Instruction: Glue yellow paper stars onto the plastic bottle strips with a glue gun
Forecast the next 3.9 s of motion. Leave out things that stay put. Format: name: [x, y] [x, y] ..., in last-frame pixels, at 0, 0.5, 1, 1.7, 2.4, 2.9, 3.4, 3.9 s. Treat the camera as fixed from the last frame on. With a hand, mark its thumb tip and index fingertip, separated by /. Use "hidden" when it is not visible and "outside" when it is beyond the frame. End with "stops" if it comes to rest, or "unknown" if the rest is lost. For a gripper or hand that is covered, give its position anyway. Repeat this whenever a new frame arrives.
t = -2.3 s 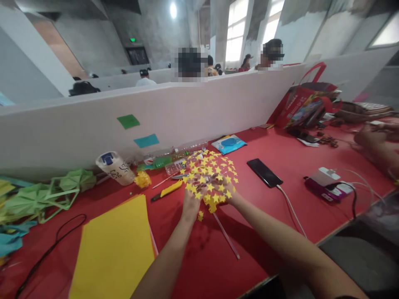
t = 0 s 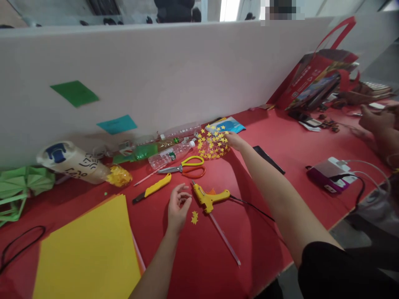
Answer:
yellow hot glue gun: [208, 199] [208, 199] [206, 197] [206, 200] [223, 216] [205, 210] [229, 186] [236, 191]
left hand: [190, 196]/[184, 186] [187, 193]/[184, 191] [171, 206]/[166, 198] [186, 228]/[188, 222] [176, 230]/[179, 229] [162, 222]/[167, 221] [185, 226]/[188, 215] [159, 223]/[163, 217]
right hand: [219, 130]/[218, 131] [227, 137]/[221, 134] [216, 206]/[208, 202] [219, 203]/[209, 199] [184, 223]/[179, 210] [212, 203]/[202, 196] [239, 183]/[230, 180] [194, 218]/[190, 220]

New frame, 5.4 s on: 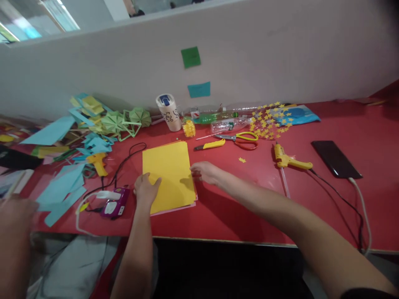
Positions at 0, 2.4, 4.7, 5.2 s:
stack of yellow and colored paper: [169, 176] [225, 155] hidden [227, 189]
left hand: [158, 177]/[149, 173] [198, 155]/[195, 146] unknown
right hand: [186, 166]/[185, 167] [249, 149]/[243, 138] [256, 192]/[251, 184] [276, 179]/[277, 170]

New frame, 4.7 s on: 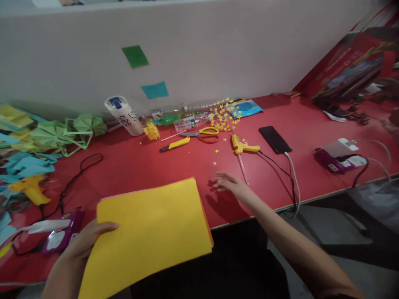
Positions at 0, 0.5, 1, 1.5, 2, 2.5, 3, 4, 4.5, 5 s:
stack of yellow and colored paper: hidden [191, 184] [185, 178] [195, 186] [205, 183] stops
pink pencil: [171, 136] [171, 136] [171, 136] [171, 136] [171, 136] [171, 136] [171, 136] [159, 138] [247, 151] [259, 142]
right hand: [216, 180]/[214, 174] [232, 165]/[232, 158] [221, 170]/[218, 168] [219, 173]/[217, 171] [232, 165]/[231, 151] [206, 157]/[202, 149] [180, 165]/[176, 158] [161, 139]/[159, 140] [248, 152]/[246, 145] [249, 140]/[241, 140]

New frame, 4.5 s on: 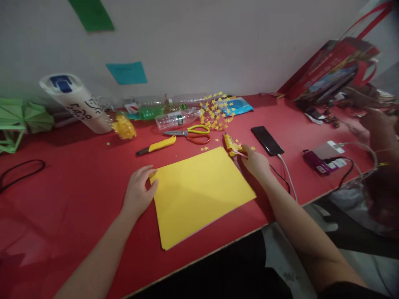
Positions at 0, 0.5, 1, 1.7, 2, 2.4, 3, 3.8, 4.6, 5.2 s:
stack of yellow and colored paper: [198, 194] [198, 194] [198, 194] [198, 198] [201, 193] [216, 188] [213, 186] stops
pink pencil: [240, 154] [257, 144] [196, 171] [193, 174] [204, 161] [208, 156] [224, 147] [195, 165] [202, 159] [201, 164]
left hand: [156, 178]/[157, 172] [154, 178]/[153, 169] [155, 175]/[155, 169] [159, 179]/[159, 176] [163, 177]/[164, 172] [174, 171]/[176, 167] [194, 199]/[189, 187] [203, 207]/[197, 186] [204, 203]/[198, 181] [201, 206]/[192, 182]
right hand: [242, 155]/[240, 147] [247, 142]/[237, 142] [190, 171]/[186, 173] [189, 174]/[184, 172] [199, 161]/[193, 160] [196, 153]/[189, 153] [206, 148]/[206, 147] [179, 167]/[176, 166] [181, 162]/[182, 161] [180, 169]/[180, 168]

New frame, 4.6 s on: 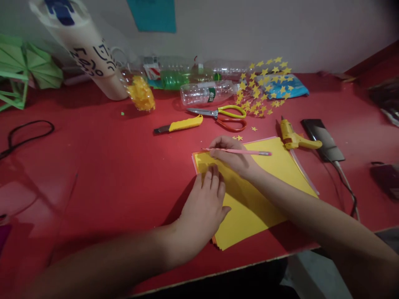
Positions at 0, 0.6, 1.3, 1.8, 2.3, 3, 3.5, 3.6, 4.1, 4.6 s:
pink pencil: [237, 151] [236, 158] [237, 158] [236, 158] [236, 158] [236, 159] [236, 159] [237, 159] [240, 157] [242, 158]
left hand: [229, 205]/[223, 177] [225, 207]/[216, 176] [228, 205]/[210, 178] stops
right hand: [209, 151]/[210, 150] [208, 160]/[206, 158] [206, 164]/[211, 164] [205, 165]/[212, 167] [206, 166]/[212, 167] [207, 161]/[211, 162] [207, 162]/[211, 162] [207, 162]/[212, 162] [209, 163]/[216, 164] [211, 165]/[217, 165]

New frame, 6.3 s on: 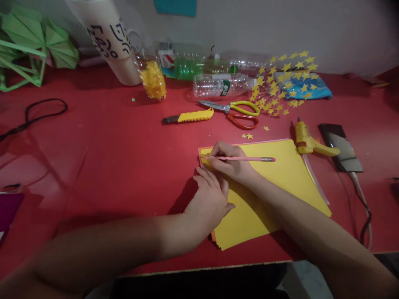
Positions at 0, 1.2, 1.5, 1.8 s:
pink pencil: [241, 159] [250, 157] [246, 160] [244, 163]
right hand: [208, 159]/[215, 161] [216, 155]/[221, 158] [214, 159]/[220, 161] [212, 162]/[217, 163]

